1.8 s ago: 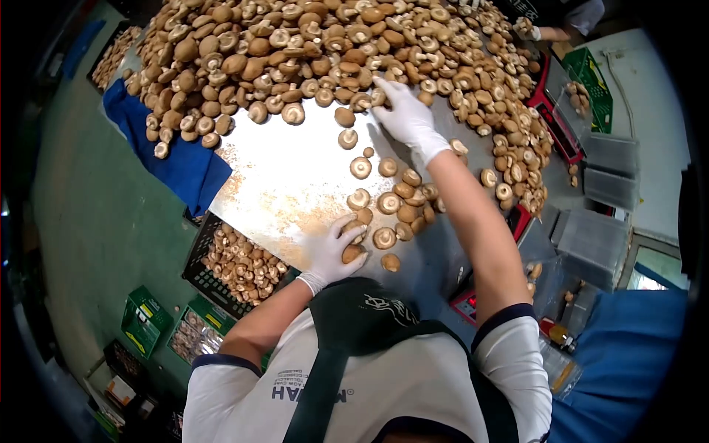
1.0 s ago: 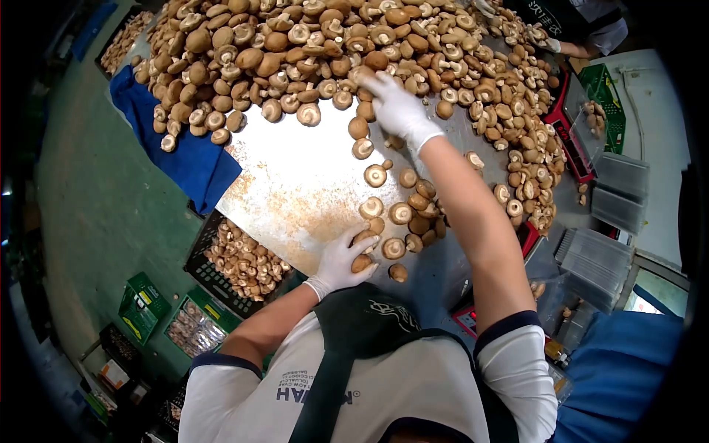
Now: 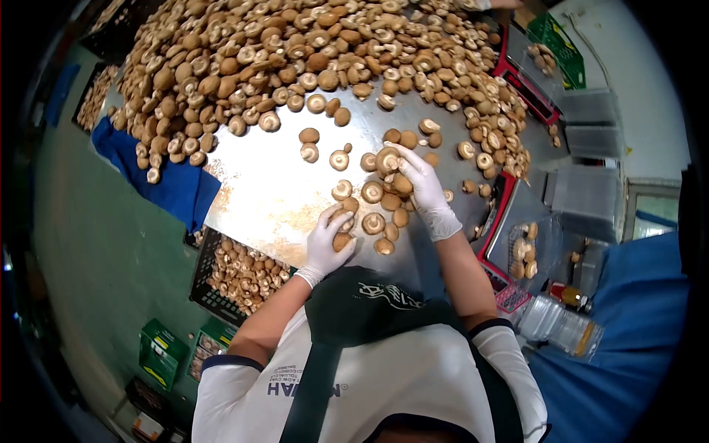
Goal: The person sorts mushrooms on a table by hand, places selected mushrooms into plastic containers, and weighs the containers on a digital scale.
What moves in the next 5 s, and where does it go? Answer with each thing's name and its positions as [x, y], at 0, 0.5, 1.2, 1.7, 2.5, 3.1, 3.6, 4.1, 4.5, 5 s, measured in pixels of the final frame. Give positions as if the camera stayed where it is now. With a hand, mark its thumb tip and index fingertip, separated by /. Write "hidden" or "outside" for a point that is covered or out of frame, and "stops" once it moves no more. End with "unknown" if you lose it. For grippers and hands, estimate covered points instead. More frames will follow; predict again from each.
handful of brown mushrooms: [342, 230] [379, 243] [517, 241] [528, 255] stops
bunch of shiitake mushrooms: [389, 162] [403, 237] [532, 264] [532, 266] [531, 268] [531, 268] hidden hidden hidden hidden
large pale-gilled mushroom: [429, 127] [429, 127] [429, 127] [429, 127] [431, 158] [357, 195] [339, 226] [228, 252] hidden hidden
pale-gilled mushroom: [466, 150] [466, 150] [466, 150] [466, 150] [466, 150] [474, 158] [357, 201] [212, 251] hidden hidden
left hand: [355, 239]/[350, 214] [404, 254]/[410, 226] [545, 270]/[554, 254] [532, 279]/[555, 259] [329, 196]/[319, 170] [394, 182]/[411, 183] [328, 204]/[358, 206] [195, 260]/[205, 252] [203, 241]/[179, 237] [329, 168]/[295, 140]
right hand: [398, 161]/[388, 149] [427, 230]/[408, 230] [539, 280]/[548, 268] [545, 278]/[564, 264] [453, 163]/[483, 145] [478, 159]/[491, 150] [365, 223]/[370, 188] [428, 230]/[432, 205] [454, 238]/[471, 225] [473, 148]/[478, 143]

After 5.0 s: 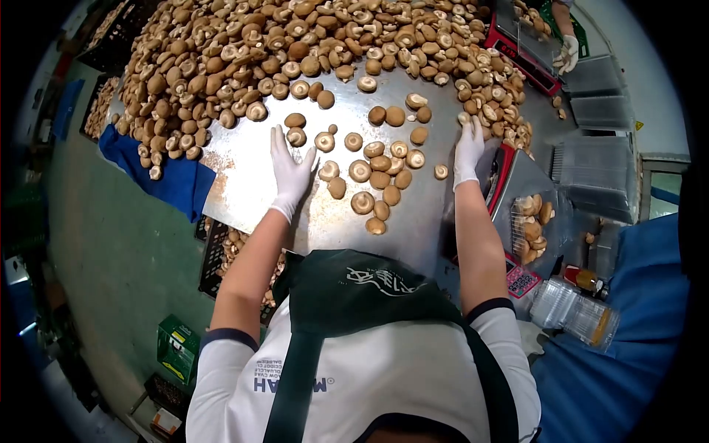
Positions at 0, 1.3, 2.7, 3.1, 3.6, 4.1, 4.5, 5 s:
large brown mushroom: hidden [351, 148] [343, 154] [379, 200] [551, 246] [548, 239] stops
brown shiitake mushroom: hidden hidden hidden [291, 185] [291, 185] [291, 185] [291, 185] [310, 175]
left hand: [314, 150]/[278, 126] [352, 157]/[353, 138] [333, 157]/[337, 154] [365, 185]/[376, 196] [267, 191]/[275, 182] [276, 193]/[272, 177] [293, 214]/[264, 184] [339, 228]/[315, 184]
right hand: [466, 121]/[473, 115] [425, 158]/[433, 127] [407, 212]/[429, 186] [372, 218]/[384, 179] [548, 243]/[563, 240] [563, 264]/[569, 254] [472, 245]/[509, 224] [371, 227]/[390, 186]

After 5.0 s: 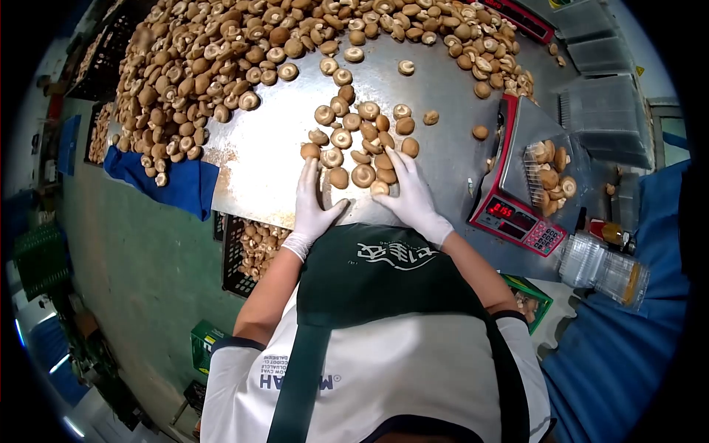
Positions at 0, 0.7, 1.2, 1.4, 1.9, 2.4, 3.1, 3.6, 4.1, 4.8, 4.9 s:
large brown mushroom: [363, 175] [365, 162] [400, 182] [472, 166] [573, 180] [560, 158] stops
broad brown mushroom: hidden hidden hidden hidden hidden hidden hidden [355, 112] [343, 94] [412, 127] [428, 127]
round brown mushroom: hidden hidden hidden hidden hidden [322, 115] [322, 115] [322, 115] [316, 109] [288, 141] [276, 149]
left hand: [347, 201]/[315, 159] [346, 156]/[362, 153] [375, 174]/[394, 186] [376, 178]/[391, 183] [375, 177]/[384, 177] [294, 170]/[304, 163] [293, 157]/[288, 142] [305, 153]/[302, 143] [321, 108]/[319, 99] [274, 143]/[283, 127] [264, 152]/[272, 137]
right hand: [378, 194]/[392, 148] [388, 190]/[402, 144] [407, 194]/[407, 165] [474, 183]/[491, 156] [571, 187]/[586, 179] [453, 157]/[451, 137] [419, 152]/[417, 132] [358, 121]/[354, 107] [350, 99]/[347, 92] [424, 130]/[414, 120] [440, 133]/[425, 123]

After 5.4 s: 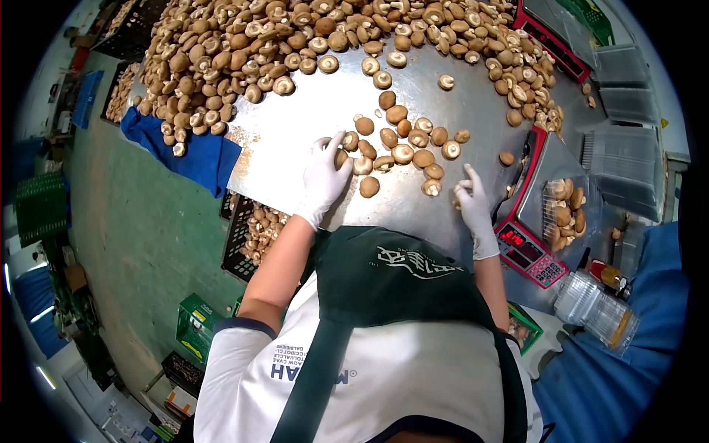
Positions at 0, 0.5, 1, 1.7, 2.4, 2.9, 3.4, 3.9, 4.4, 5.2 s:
round brown mushroom: [320, 136] [336, 133] [369, 127] [369, 127] hidden hidden hidden hidden hidden hidden
brown shiitake mushroom: [341, 158] [331, 163] [388, 206] [403, 186] hidden hidden hidden hidden hidden hidden
pair of brown mushrooms: hidden hidden hidden hidden [474, 71] [476, 83] [478, 95] [509, 75] [494, 78] [489, 126]
left hand: [350, 160]/[340, 133] [321, 138]/[341, 139] [380, 179]/[406, 187] [409, 199]/[409, 150] [321, 134]/[299, 116] [320, 134]/[301, 116] [324, 134]/[303, 115] [326, 134]/[305, 115] stops
right hand: [457, 188]/[464, 167] [430, 182]/[442, 163] [412, 179]/[403, 155] [403, 190]/[399, 171] [516, 80]/[484, 57] [512, 87]/[487, 70] [514, 101]/[492, 80] [554, 98]/[525, 66] [530, 92]/[507, 68] [506, 121]/[490, 107]

